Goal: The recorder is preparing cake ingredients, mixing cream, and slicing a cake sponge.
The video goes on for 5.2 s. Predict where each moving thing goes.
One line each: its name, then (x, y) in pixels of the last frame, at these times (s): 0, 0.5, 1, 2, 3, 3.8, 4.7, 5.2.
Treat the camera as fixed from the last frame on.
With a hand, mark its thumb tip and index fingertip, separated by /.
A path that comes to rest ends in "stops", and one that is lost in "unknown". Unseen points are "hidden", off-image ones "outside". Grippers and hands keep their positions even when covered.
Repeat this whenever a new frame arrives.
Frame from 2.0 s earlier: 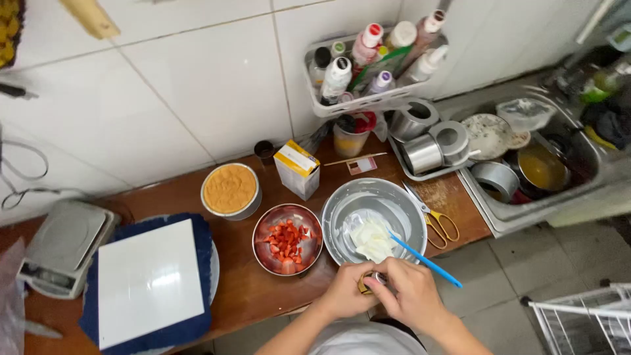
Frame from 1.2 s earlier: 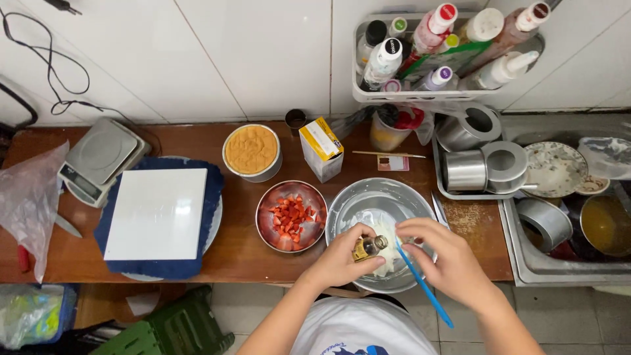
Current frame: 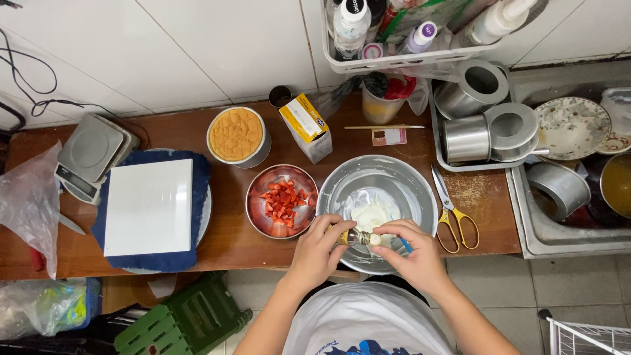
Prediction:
small glass bottle with yellow label: (353, 237) (350, 235) (351, 236) (347, 237) (340, 240) (346, 242) (365, 233) (373, 226)
small silver bottle cap: (376, 239) (373, 238) (371, 238) (385, 230) hidden hidden (388, 233) (391, 225)
left hand: (343, 248)/(353, 224) (340, 245)/(352, 223) (337, 247)/(351, 223) (345, 246)/(351, 227) (346, 249)/(345, 228) (352, 251)/(352, 230) (371, 244)/(372, 221) (380, 237)/(384, 213)
right hand: (375, 252)/(376, 235) (373, 251)/(373, 234) (372, 252)/(371, 235) (384, 241)/(383, 224) (399, 235)/(384, 232) (399, 233)/(388, 226) (390, 238)/(384, 225) (395, 214)/(412, 233)

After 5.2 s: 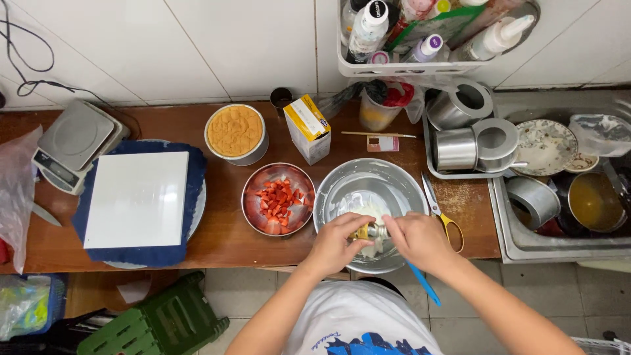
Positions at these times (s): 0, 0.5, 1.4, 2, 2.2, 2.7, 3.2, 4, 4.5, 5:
small glass bottle with yellow label: (365, 232) (361, 224) (446, 219) (470, 203) stops
small silver bottle cap: (383, 232) (380, 221) (474, 220) (481, 199) stops
blue spatula: (418, 274) (418, 274) (418, 274) (418, 274) (418, 274) (411, 239) (401, 264) (376, 243) (399, 261) (386, 259)
left hand: (370, 243)/(375, 220) (371, 237)/(373, 212) (440, 259)/(431, 196) (303, 230)/(302, 233) (309, 223)/(314, 229) (324, 233)/(317, 238) (338, 234)/(328, 240) (329, 226)/(326, 229) (327, 226)/(320, 232) (330, 228)/(322, 233)
right hand: (385, 222)/(400, 241) (380, 223)/(390, 224) (457, 226)/(460, 215) (468, 208)/(479, 193) (427, 235)/(443, 227) (443, 263)/(444, 250) (431, 280)/(423, 275) (417, 277)/(398, 249) (450, 287)/(427, 259) (432, 278)/(408, 252)

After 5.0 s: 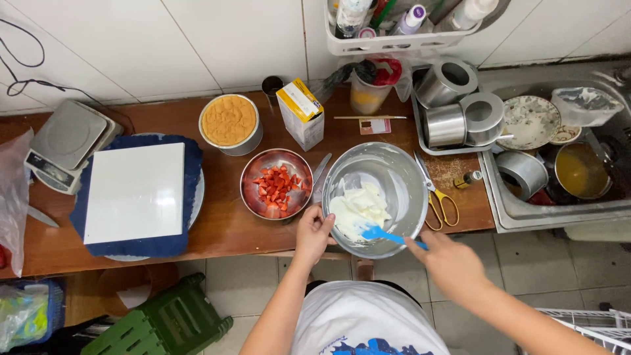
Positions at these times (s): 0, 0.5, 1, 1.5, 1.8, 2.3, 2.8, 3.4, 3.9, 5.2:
blue spatula: (391, 238) (379, 242) (386, 241) (409, 241) (386, 254) (411, 232) (385, 232) (386, 233) (391, 229) (411, 202)
right hand: (435, 258)/(410, 235) (432, 272)/(402, 246) (439, 272)/(411, 244) (435, 259)/(422, 249) (401, 265)/(388, 260) (438, 254)/(431, 241) (418, 270)/(403, 240) (426, 266)/(405, 240) (439, 266)/(412, 236) (455, 243)/(440, 217)

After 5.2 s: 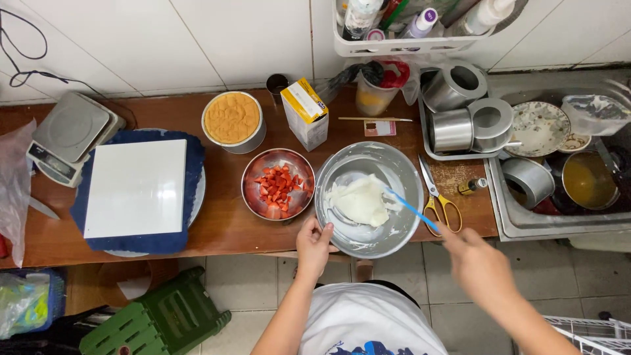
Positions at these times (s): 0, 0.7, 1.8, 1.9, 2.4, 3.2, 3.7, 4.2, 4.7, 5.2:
blue spatula: (412, 210) (394, 207) (421, 210) (415, 231) (400, 220) (403, 208) (402, 217) (414, 221) (386, 252) (421, 215)
left hand: (330, 225)/(324, 233) (335, 225)/(326, 236) (336, 230)/(324, 238) (332, 224)/(327, 232) (331, 230)/(326, 239) (334, 233)/(328, 241) (331, 231)/(326, 240) (335, 232)/(329, 239) (340, 234)/(337, 238) (335, 241)/(329, 249)
right hand: (456, 250)/(441, 224) (429, 250)/(411, 225) (462, 231)/(444, 216) (446, 250)/(430, 238) (422, 234)/(406, 231) (459, 247)/(436, 219) (467, 244)/(438, 221) (472, 238)/(441, 219) (403, 264)/(391, 257) (454, 248)/(441, 238)

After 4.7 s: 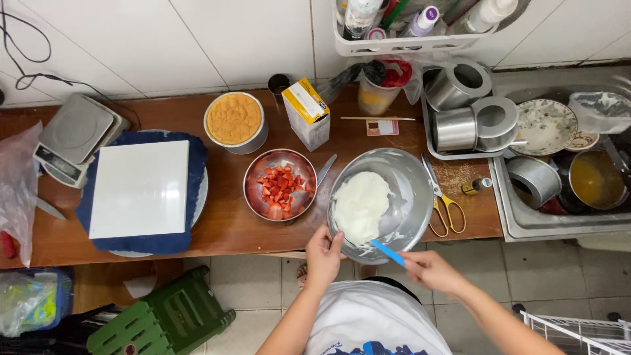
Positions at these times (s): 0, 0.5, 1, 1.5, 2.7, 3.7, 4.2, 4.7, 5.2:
blue spatula: (388, 252) (423, 216) (388, 234) (361, 186) (414, 220) (379, 231) (367, 218) (388, 207) (419, 216)
left hand: (342, 235)/(339, 238) (337, 241)/(331, 250) (339, 243)/(333, 249) (341, 235)/(336, 243) (337, 239)/(332, 244) (335, 234)/(329, 244) (334, 234)/(328, 243) (327, 233)/(324, 239) (322, 218)/(317, 218)
right hand: (406, 265)/(394, 258) (457, 249)/(444, 239) (450, 258)/(412, 232) (400, 176)/(389, 177) (446, 246)/(435, 231) (429, 238)/(403, 235) (419, 235)/(392, 228) (443, 232)/(413, 210) (462, 219)/(442, 217)

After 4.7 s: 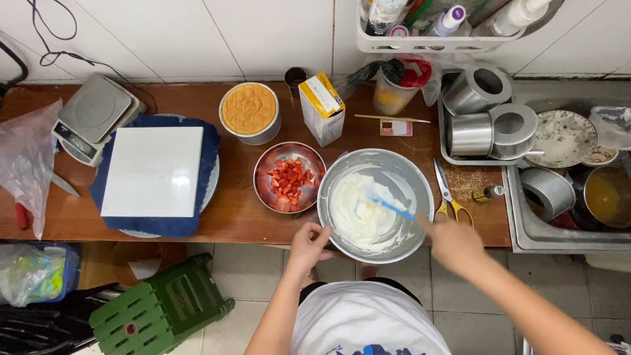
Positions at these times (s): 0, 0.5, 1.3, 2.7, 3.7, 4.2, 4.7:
blue spatula: (391, 208) (423, 219) (411, 239) (398, 203) (413, 228) (398, 237) (416, 237)
left hand: (329, 229)/(325, 235) (325, 214)/(320, 213) (343, 241)/(336, 245) (336, 235)/(328, 237) (323, 229)/(310, 221) (298, 217)/(311, 209) (304, 217)/(322, 205)
right hand: (445, 237)/(417, 213) (465, 226)/(446, 223) (439, 255)/(426, 249) (429, 230)/(415, 220) (468, 255)/(449, 237) (424, 248)/(409, 244) (447, 258)/(434, 241)

